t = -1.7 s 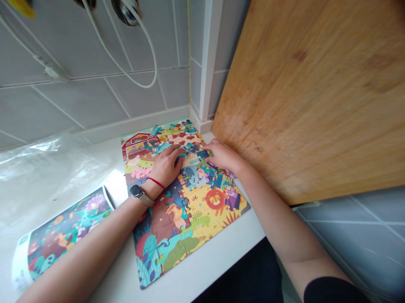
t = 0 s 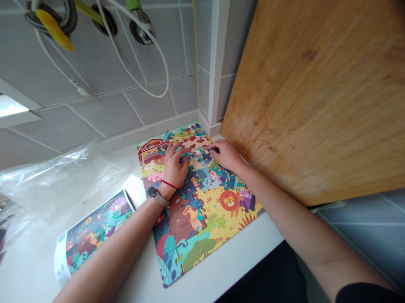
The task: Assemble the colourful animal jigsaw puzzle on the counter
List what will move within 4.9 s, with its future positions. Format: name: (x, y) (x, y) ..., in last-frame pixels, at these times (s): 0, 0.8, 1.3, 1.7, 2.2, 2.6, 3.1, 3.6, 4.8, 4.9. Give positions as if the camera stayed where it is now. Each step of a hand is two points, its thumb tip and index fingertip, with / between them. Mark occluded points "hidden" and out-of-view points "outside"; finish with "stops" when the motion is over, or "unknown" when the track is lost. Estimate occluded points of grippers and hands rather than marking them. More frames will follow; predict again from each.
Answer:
dark blue puzzle piece with small orange figure: (208, 149) (204, 150) (196, 163) (197, 165) (194, 185) stops
left hand: (185, 156)/(189, 150) (184, 158)/(191, 156) (183, 158)/(191, 155) (182, 158)/(191, 156) (183, 159)/(191, 157) (183, 159)/(191, 157) (183, 159)/(191, 157) (183, 159)/(191, 157) (185, 161)/(193, 159) (186, 161)/(194, 159)
right hand: (210, 152)/(206, 151) (204, 153)/(202, 150) (196, 169)/(199, 165) (197, 168)/(199, 164) (195, 191)/(200, 187) (197, 191)/(203, 187) (198, 196)/(205, 188) (200, 200)/(207, 190) (202, 202)/(201, 192) (202, 205)/(200, 191)

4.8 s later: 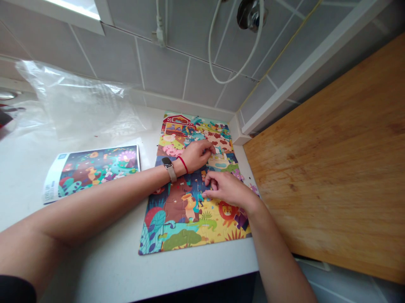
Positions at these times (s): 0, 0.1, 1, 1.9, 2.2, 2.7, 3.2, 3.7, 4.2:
left hand: (207, 152)/(215, 154) (207, 153)/(215, 155) (206, 150)/(214, 153) (207, 151)/(214, 155) (208, 153)/(214, 157) (211, 160)/(216, 164) (212, 163)/(216, 165) (207, 150)/(216, 154) (207, 147)/(214, 149)
right hand: (203, 196)/(207, 188) (203, 200)/(206, 187) (208, 200)/(207, 189) (210, 199)/(208, 189) (210, 198)/(211, 189) (208, 198)/(211, 190) (206, 197)/(205, 189) (206, 196)/(200, 185) (216, 179)/(205, 171)

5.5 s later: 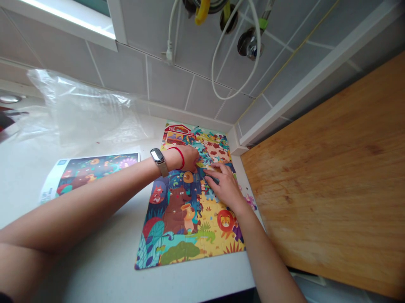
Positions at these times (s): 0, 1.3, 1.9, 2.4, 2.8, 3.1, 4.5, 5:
blue puzzle piece with leaf pattern: hidden hidden (190, 144) (179, 135) (186, 137) (216, 156) (230, 157) (229, 159)
left hand: (195, 171)/(192, 167) (184, 154)/(184, 145) (187, 153)/(188, 150) (179, 142)/(178, 136) (194, 140)/(189, 136) (219, 152)/(208, 148) (215, 170)/(224, 155) (219, 174)/(223, 158)
right hand: (206, 177)/(202, 171) (201, 188)/(201, 175) (203, 185)/(201, 174) (203, 185)/(201, 174) (204, 184)/(201, 174) (222, 164)/(221, 156) (230, 161)/(230, 158) (231, 160)/(231, 159)

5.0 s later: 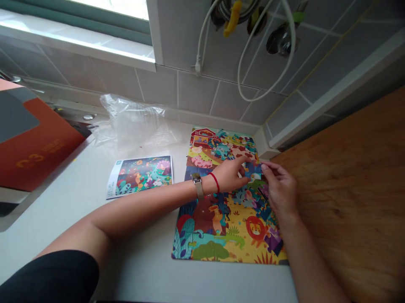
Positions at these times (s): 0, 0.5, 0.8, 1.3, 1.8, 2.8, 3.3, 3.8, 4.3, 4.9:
blue puzzle piece with leaf pattern: (258, 162) (239, 209) (233, 206) (232, 205) (228, 206) (225, 208) stops
left hand: (248, 179)/(252, 161) (214, 206)/(220, 204) (216, 219)/(224, 212) (215, 219)/(224, 213) (215, 222)/(226, 214) (213, 216)/(221, 214) (204, 201)/(217, 214) (197, 182)/(201, 186) (199, 183)/(203, 192) (203, 199)/(211, 212)
right hand: (261, 164)/(260, 163) (243, 204)/(245, 208) (237, 198)/(237, 201) (235, 198)/(235, 200) (232, 208)/(227, 196) (241, 191)/(243, 195) (240, 192)/(239, 193) stops

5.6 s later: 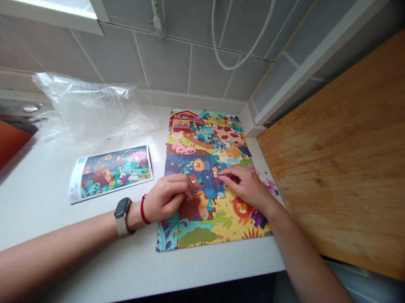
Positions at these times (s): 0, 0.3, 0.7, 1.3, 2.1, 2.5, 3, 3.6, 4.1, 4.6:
right hand: (221, 176)/(219, 177) (217, 189)/(235, 203) (214, 191)/(234, 202) (214, 194)/(230, 203) (217, 196)/(222, 204) (218, 196)/(221, 203) (217, 195)/(222, 203) (229, 162)/(231, 151) (234, 157)/(233, 154) (246, 152)/(243, 154)

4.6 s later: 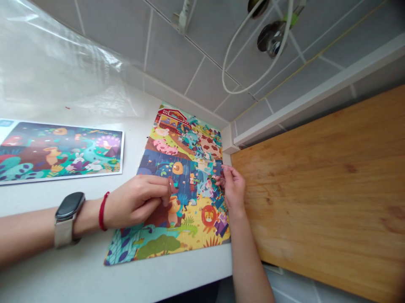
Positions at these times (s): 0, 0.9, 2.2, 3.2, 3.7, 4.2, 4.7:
teal patterned puzzle piece: (219, 167) (257, 171) hidden hidden hidden hidden hidden
multicoloured puzzle piece: hidden hidden hidden hidden (193, 129) (187, 120) (194, 139)
left hand: (159, 197)/(165, 212) (212, 212)/(221, 205) (188, 147)/(191, 131) (192, 143)/(197, 136) (192, 129)/(191, 130) (186, 118)/(185, 118) (193, 147)/(194, 144)
right hand: (226, 166)/(220, 167) (271, 171)/(251, 170) (210, 176)/(208, 166) (201, 182)/(201, 168) stops

